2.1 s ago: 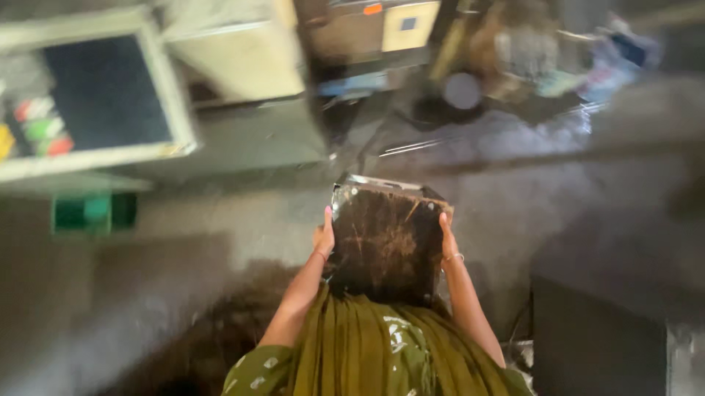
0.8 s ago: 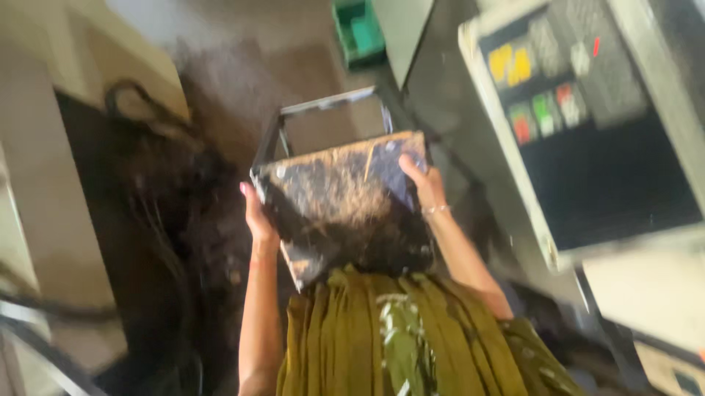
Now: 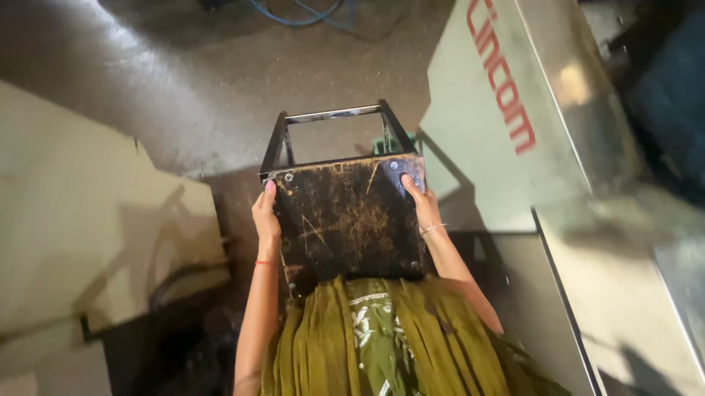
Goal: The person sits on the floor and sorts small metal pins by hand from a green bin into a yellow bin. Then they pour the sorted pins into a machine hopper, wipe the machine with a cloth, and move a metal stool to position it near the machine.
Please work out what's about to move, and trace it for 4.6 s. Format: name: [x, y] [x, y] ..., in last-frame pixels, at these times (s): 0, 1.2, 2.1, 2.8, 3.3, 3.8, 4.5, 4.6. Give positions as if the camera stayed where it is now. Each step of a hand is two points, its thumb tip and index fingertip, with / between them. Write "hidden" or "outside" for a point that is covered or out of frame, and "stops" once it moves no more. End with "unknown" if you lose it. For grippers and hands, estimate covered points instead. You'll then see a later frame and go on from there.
metal stool with worn dark square seat: [346, 212] [430, 45] outside outside outside outside outside outside
left hand: [270, 181]/[280, 182] outside outside outside outside outside outside outside
right hand: [405, 178]/[405, 176] [476, 81]/[470, 88] [640, 9]/[618, 20] outside outside outside outside outside

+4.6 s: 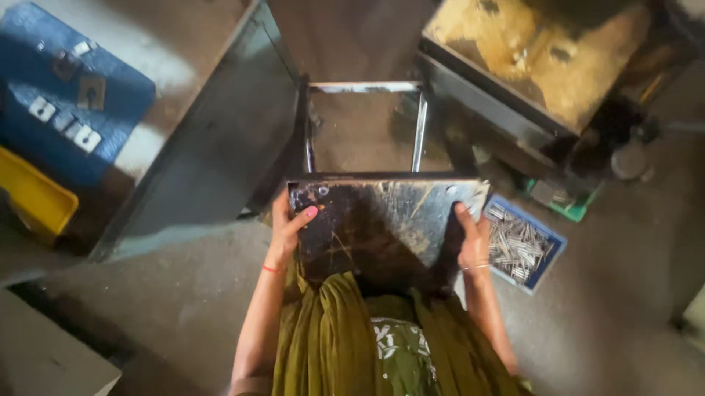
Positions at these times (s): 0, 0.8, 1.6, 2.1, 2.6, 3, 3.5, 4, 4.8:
metal stool with worn dark square seat: [380, 223] [473, 355] outside outside outside outside outside outside outside
left hand: [315, 207]/[311, 187] [305, 369]/[270, 297] outside outside outside outside outside outside outside
right hand: [461, 207]/[454, 203] [678, 285]/outside outside outside outside outside outside outside [375, 74]/[381, 84]

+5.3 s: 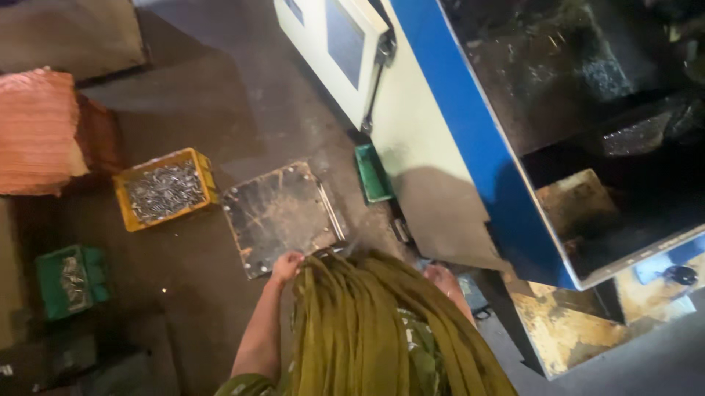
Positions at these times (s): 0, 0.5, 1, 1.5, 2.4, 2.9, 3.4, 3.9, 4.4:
left hand: [312, 248]/[311, 246] [322, 245]/[321, 240] [359, 214]/[354, 210] [302, 197]/[298, 200] [257, 184]/[256, 182] [265, 170]/[266, 166] [376, 127]/[382, 124] [510, 90]/[532, 72] [529, 74]/[554, 52]
right hand: [419, 272]/[421, 265] [414, 242]/[411, 231] [397, 272]/[402, 270] [374, 304]/[378, 308] [364, 292]/[367, 296] [423, 313]/[427, 318] unknown

